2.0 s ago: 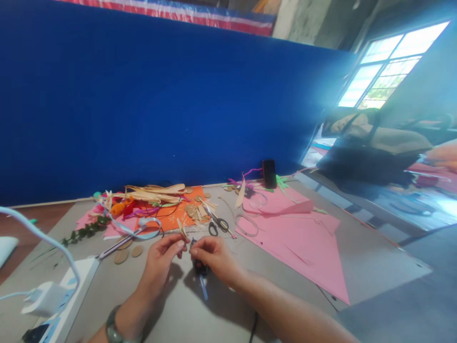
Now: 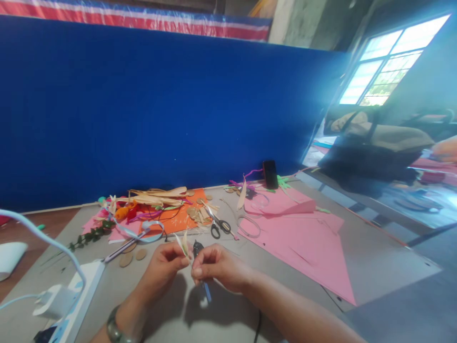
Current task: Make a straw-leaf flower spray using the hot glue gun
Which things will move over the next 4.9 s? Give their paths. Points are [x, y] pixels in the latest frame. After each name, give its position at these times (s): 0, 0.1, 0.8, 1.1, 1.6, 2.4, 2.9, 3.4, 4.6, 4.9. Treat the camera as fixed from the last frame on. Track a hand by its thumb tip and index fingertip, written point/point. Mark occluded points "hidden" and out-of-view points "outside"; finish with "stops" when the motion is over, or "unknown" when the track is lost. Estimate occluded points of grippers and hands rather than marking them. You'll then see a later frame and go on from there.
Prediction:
straw-leaf flower spray: [184, 248] [184, 247] [172, 227] [169, 224] [175, 227] [176, 228] [180, 231] [184, 240] [184, 240] [182, 237]
small straw leaf: hidden hidden hidden hidden hidden [200, 215] [188, 229] [190, 235] [188, 235] [193, 229]
left hand: [190, 259]/[188, 259] [190, 259]/[187, 260] [178, 235]/[176, 235] [176, 231]/[173, 236] [181, 234]/[181, 239] [181, 234]/[180, 235] [185, 239]/[180, 235] [190, 251]/[184, 249] [189, 250]/[183, 253] [187, 247]/[182, 252]
right hand: [193, 273]/[194, 276] [192, 272]/[194, 276] [212, 206]/[215, 215] [203, 213]/[205, 217] [199, 218]/[205, 219] [203, 215]/[200, 218] [194, 232]/[197, 237] [195, 241]/[196, 244] [191, 240]/[193, 242] [189, 238]/[189, 239]

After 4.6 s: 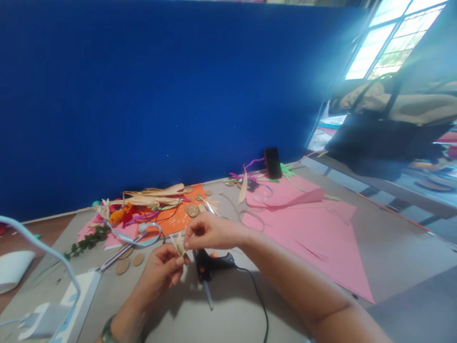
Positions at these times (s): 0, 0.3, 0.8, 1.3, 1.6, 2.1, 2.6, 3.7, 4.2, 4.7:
straw-leaf flower spray: [179, 246] [175, 243] [173, 239] [174, 240] [174, 240] [173, 240] [172, 237] [173, 231] [184, 237] [185, 237]
black hot glue gun: [205, 264] [205, 264] [205, 264] [205, 264] [205, 264] [205, 264] [205, 264] [209, 249] [210, 242] [210, 243]
small straw leaf: [182, 240] [186, 234] [180, 231] [180, 232] [180, 231] [179, 231] [177, 229] hidden hidden hidden
left hand: [184, 257]/[179, 259] [181, 254]/[178, 258] [178, 249]/[174, 251] [178, 250]/[175, 253] [178, 250]/[175, 252] [178, 249]/[175, 252] [176, 247]/[175, 251] [178, 241]/[175, 243] [186, 247]/[184, 249] [187, 248]/[185, 254]
right hand: [184, 247]/[188, 248] [181, 246]/[183, 245] [178, 244]/[181, 250] [177, 246]/[184, 250] [178, 246]/[185, 248] [178, 247]/[183, 249] [183, 242]/[181, 243] [218, 258]/[216, 246] [210, 257]/[218, 266] [211, 257]/[218, 269]

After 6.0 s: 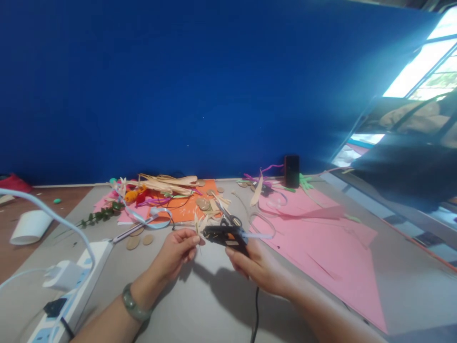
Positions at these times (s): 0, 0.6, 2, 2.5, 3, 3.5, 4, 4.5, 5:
straw-leaf flower spray: [199, 227] [201, 226] [201, 225] [201, 225] [202, 226] [201, 225] [201, 224] [200, 225] [189, 218]
black hot glue gun: [225, 235] [225, 234] [223, 233] [222, 235] [224, 234] [224, 235] [224, 232] [222, 233] [215, 250]
left hand: [200, 237]/[198, 242] [201, 236]/[200, 240] [201, 236]/[201, 240] [201, 236]/[201, 240] [202, 236]/[201, 241] [200, 235]/[200, 239] [200, 235]/[200, 239] [200, 234]/[200, 238] [191, 226]/[189, 231]
right hand: [228, 248]/[238, 267] [227, 245]/[239, 267] [221, 245]/[237, 267] [224, 247]/[238, 266] [224, 246]/[235, 262] [225, 246]/[235, 260] [225, 245]/[234, 258] [225, 246]/[234, 259] [232, 256]/[226, 249]

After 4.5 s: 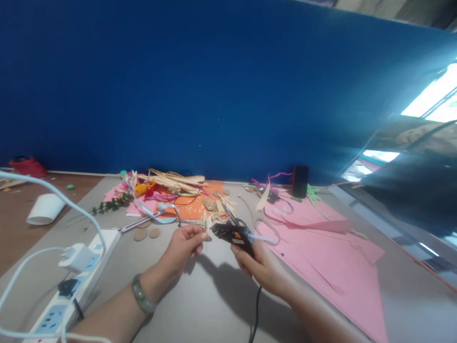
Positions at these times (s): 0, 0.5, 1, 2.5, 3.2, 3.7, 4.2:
straw-leaf flower spray: [208, 224] [199, 216] [209, 229] [213, 229] [213, 231] stops
black hot glue gun: [231, 234] [221, 250] [232, 266] stops
left hand: [208, 233]/[208, 237] [200, 224]/[198, 228] [209, 237]/[204, 242] [212, 239]/[205, 239] [211, 242]/[208, 239] [213, 244]/[209, 246] [214, 246]/[207, 250]
right hand: [233, 247]/[241, 261] [237, 258]/[231, 251] [220, 241]/[214, 238] [217, 233]/[218, 239] [216, 233]/[217, 240] [216, 236]/[215, 242] [215, 238]/[215, 245]

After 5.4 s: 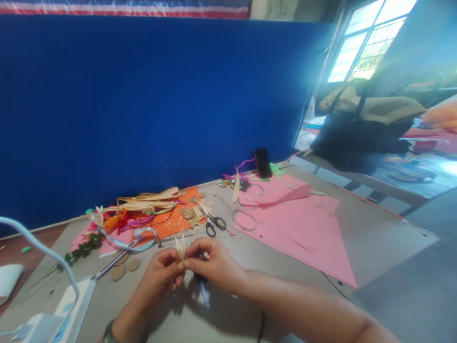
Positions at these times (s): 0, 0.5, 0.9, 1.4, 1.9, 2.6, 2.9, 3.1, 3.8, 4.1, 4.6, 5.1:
straw-leaf flower spray: [181, 250] [181, 250] [181, 250] [181, 248] [181, 248] [173, 246] [175, 247] [175, 247] [175, 247] [173, 249] [171, 251] [171, 253]
left hand: [187, 260]/[180, 269] [187, 260]/[180, 269] [187, 260]/[180, 268] [188, 260]/[179, 267] [187, 258]/[180, 267] [179, 256]/[174, 261] [180, 258]/[174, 264] [181, 258]/[176, 263] [179, 255]/[177, 260] [175, 258]/[173, 262] stops

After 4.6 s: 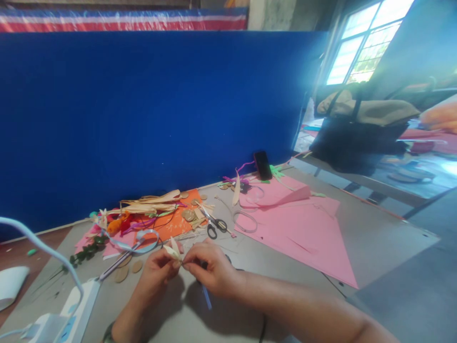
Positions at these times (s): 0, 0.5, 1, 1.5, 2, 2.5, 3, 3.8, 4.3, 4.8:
straw-leaf flower spray: [174, 252] [173, 254] [172, 257] [173, 256] [180, 246] [185, 248] [186, 249] [186, 249] [182, 251] [186, 253]
left hand: [180, 260]/[177, 264] [180, 260]/[179, 263] [181, 265]/[178, 262] [179, 262]/[178, 261] [183, 254]/[181, 257] [186, 257]/[184, 257] [186, 259]/[185, 258] [188, 259]/[185, 260] [184, 258]/[181, 267] [189, 261]/[183, 269]
right hand: [185, 265]/[184, 268] [184, 266]/[184, 270] [185, 267]/[183, 272] [184, 267]/[184, 270] [187, 258]/[188, 257] [190, 254]/[191, 256] [190, 257]/[193, 262] [188, 261]/[190, 262] [192, 257]/[193, 258] [187, 263]/[191, 263]

